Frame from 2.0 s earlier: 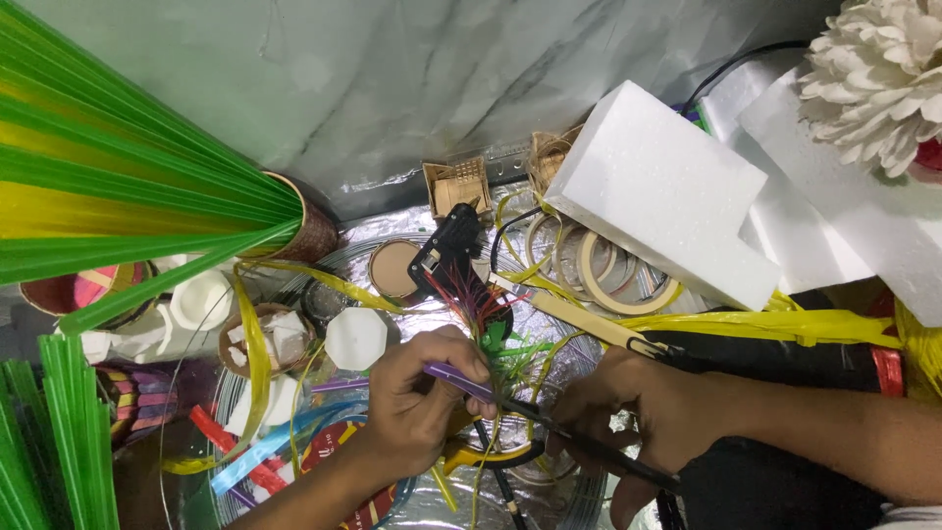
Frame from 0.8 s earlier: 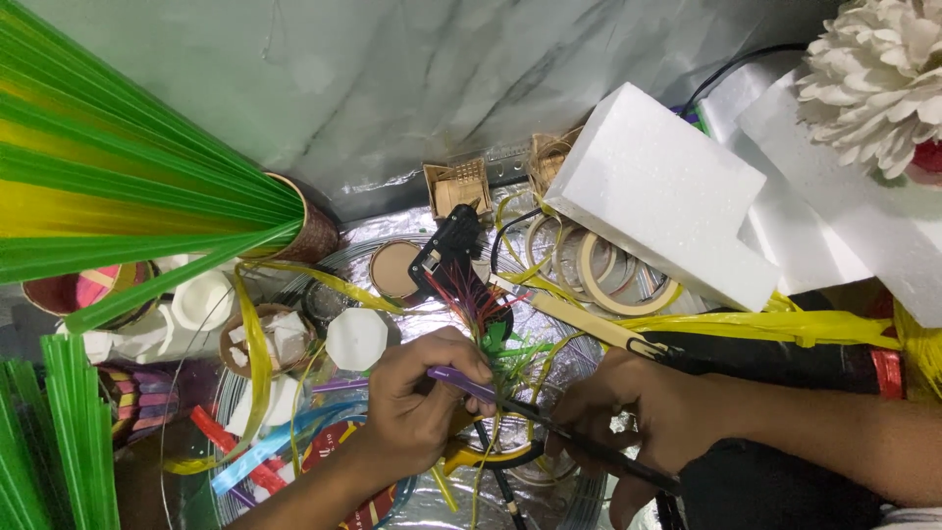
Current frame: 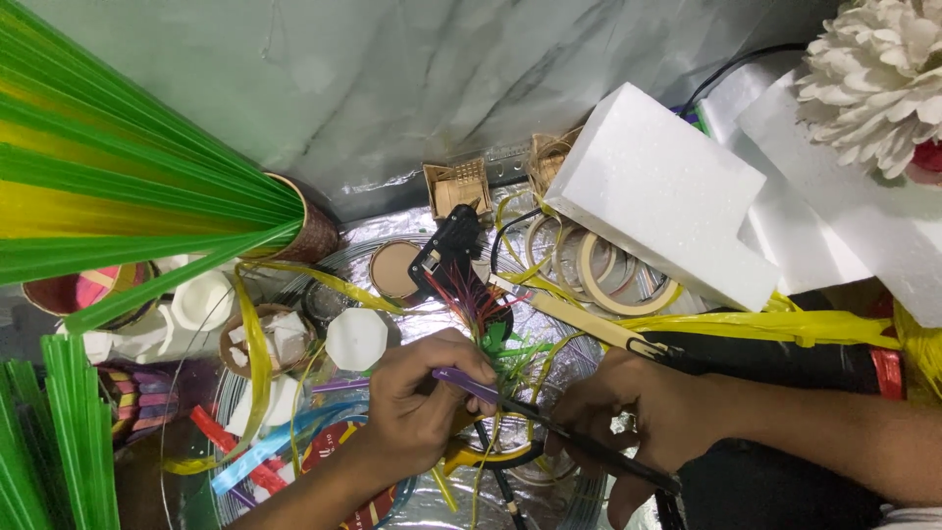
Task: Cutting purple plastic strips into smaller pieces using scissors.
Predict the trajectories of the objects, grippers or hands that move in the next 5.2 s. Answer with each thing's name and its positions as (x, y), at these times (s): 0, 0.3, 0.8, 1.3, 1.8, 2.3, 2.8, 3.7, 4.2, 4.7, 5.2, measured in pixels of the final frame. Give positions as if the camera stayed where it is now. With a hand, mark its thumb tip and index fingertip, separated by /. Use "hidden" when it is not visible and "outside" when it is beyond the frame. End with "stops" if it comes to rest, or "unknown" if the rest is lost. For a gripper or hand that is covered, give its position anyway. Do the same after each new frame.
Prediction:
purple plastic strip: (467, 384) (471, 384) (469, 384) (442, 359) (446, 366) (454, 369) (456, 369) (461, 369) (465, 371) (463, 374) (463, 379)
left hand: (467, 364)/(488, 375) (475, 363)/(493, 378) (471, 364)/(492, 375) (449, 354)/(461, 356) (454, 358)/(467, 364) (456, 362)/(479, 367) (460, 370)/(489, 368) (465, 370)/(494, 368) (467, 368)/(495, 369) (471, 371)/(495, 372) (465, 375)/(494, 370)

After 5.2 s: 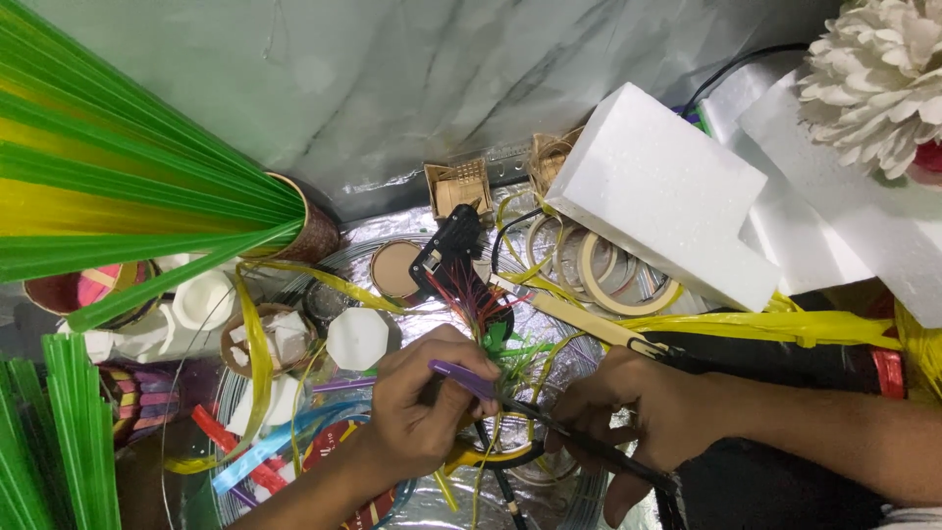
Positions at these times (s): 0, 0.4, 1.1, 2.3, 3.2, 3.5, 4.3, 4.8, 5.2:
purple plastic strip: (464, 378) (467, 380) (471, 382) (477, 388) (457, 370) (456, 368) (427, 345) (443, 353) (458, 366)
left hand: (466, 375)/(495, 370) (472, 376)/(498, 374) (474, 376)/(499, 374) (487, 380)/(509, 379) (463, 368)/(488, 369) (462, 367)/(490, 367) (439, 352)/(461, 352) (450, 356)/(474, 358) (465, 368)/(490, 366)

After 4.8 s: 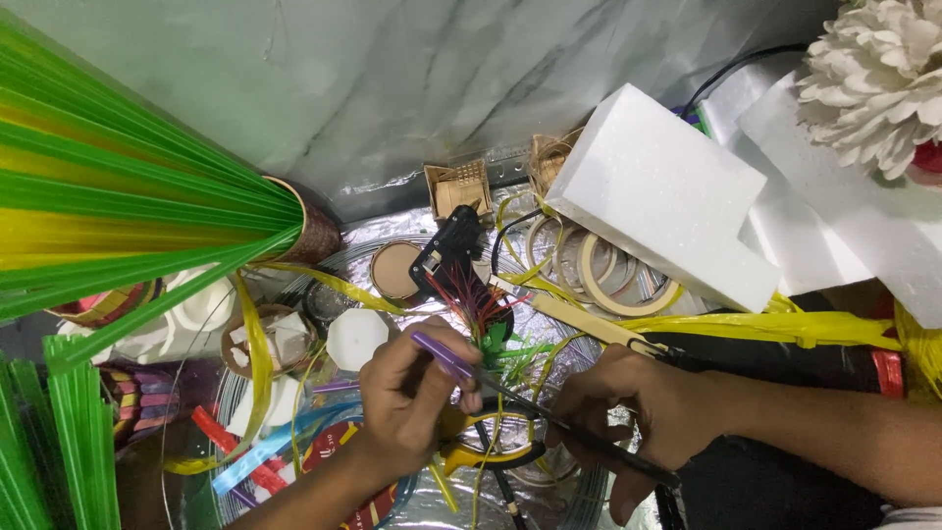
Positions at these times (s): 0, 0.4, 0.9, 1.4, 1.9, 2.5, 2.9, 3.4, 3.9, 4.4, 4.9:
purple plastic strip: (443, 353) (457, 366) (463, 371) (463, 368) (465, 371) (467, 372) (467, 375) (470, 377) (472, 379) (459, 364) (439, 349)
left hand: (450, 357)/(474, 359) (464, 368)/(490, 366) (470, 368)/(494, 369) (469, 365)/(494, 366) (476, 367)/(497, 369) (476, 363)/(500, 370) (474, 366)/(498, 371) (478, 369)/(501, 373) (479, 372)/(503, 376) (468, 361)/(488, 366) (451, 354)/(469, 356)
right hand: (622, 520)/(548, 443) (622, 516)/(554, 446) (618, 514)/(552, 451) (618, 510)/(544, 440) (616, 505)/(551, 441) (608, 500)/(557, 447) (611, 498)/(559, 453) (610, 500)/(550, 443) (612, 505)/(541, 437) stops

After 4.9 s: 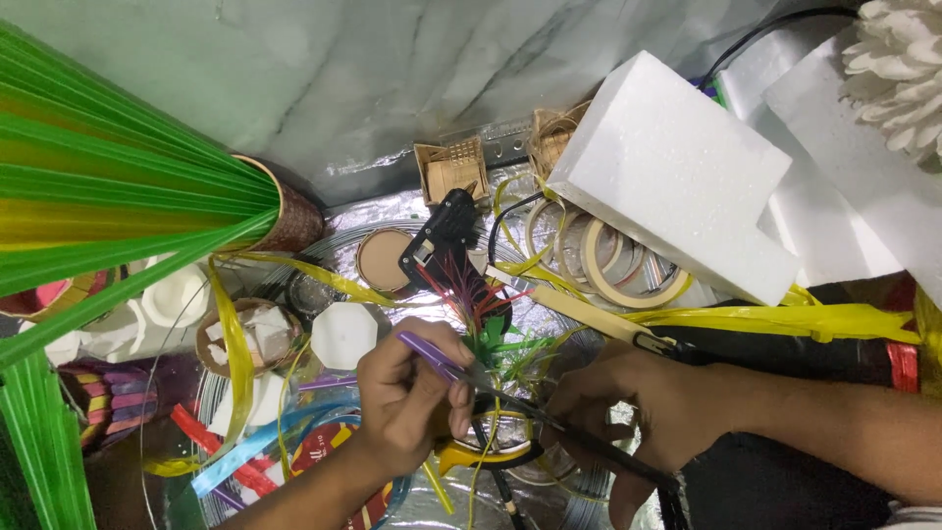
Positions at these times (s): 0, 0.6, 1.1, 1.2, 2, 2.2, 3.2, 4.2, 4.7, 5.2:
purple plastic strip: (431, 355) (411, 340) (427, 353) (431, 358) (448, 363) (448, 363) (453, 364) (461, 364) (464, 364) (472, 367)
left hand: (444, 361)/(465, 361) (424, 350)/(446, 348) (436, 356)/(463, 357) (443, 363)/(466, 363) (462, 366)/(486, 366) (461, 364)/(485, 365) (465, 366)/(490, 366) (471, 363)/(498, 366) (471, 365)/(501, 364) (477, 366)/(507, 369)

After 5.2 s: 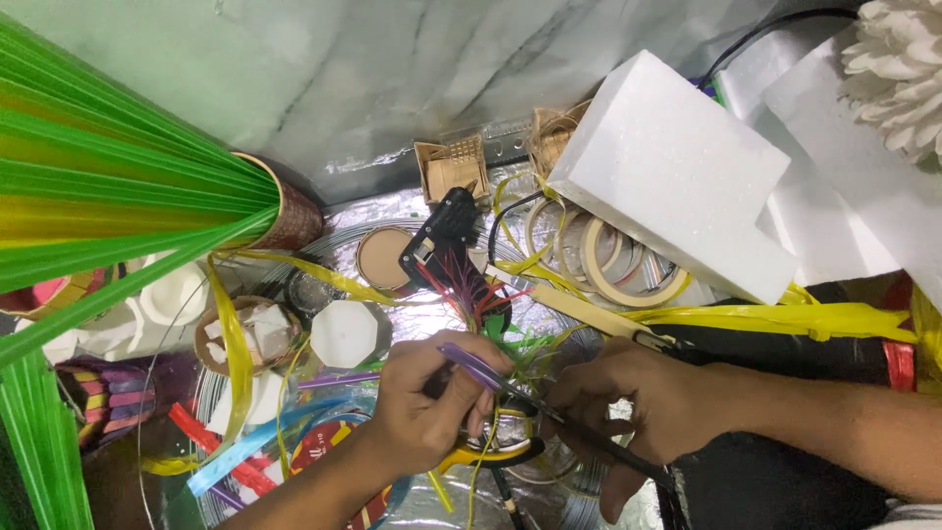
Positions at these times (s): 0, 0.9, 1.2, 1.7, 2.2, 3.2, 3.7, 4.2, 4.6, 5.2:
purple plastic strip: (473, 365) (475, 367) (474, 368) (452, 356) (430, 341) (423, 336) (443, 355) (448, 356) stops
left hand: (478, 364)/(508, 366) (483, 364)/(512, 367) (483, 364)/(509, 366) (465, 359)/(489, 363) (447, 350)/(471, 351) (439, 348)/(465, 346) (461, 361)/(483, 365) (465, 360)/(486, 364) stops
right hand: (612, 510)/(553, 437) (615, 511)/(552, 439) (614, 513)/(553, 436) (630, 517)/(550, 442) (629, 515)/(550, 436) (626, 510)/(552, 437) stops

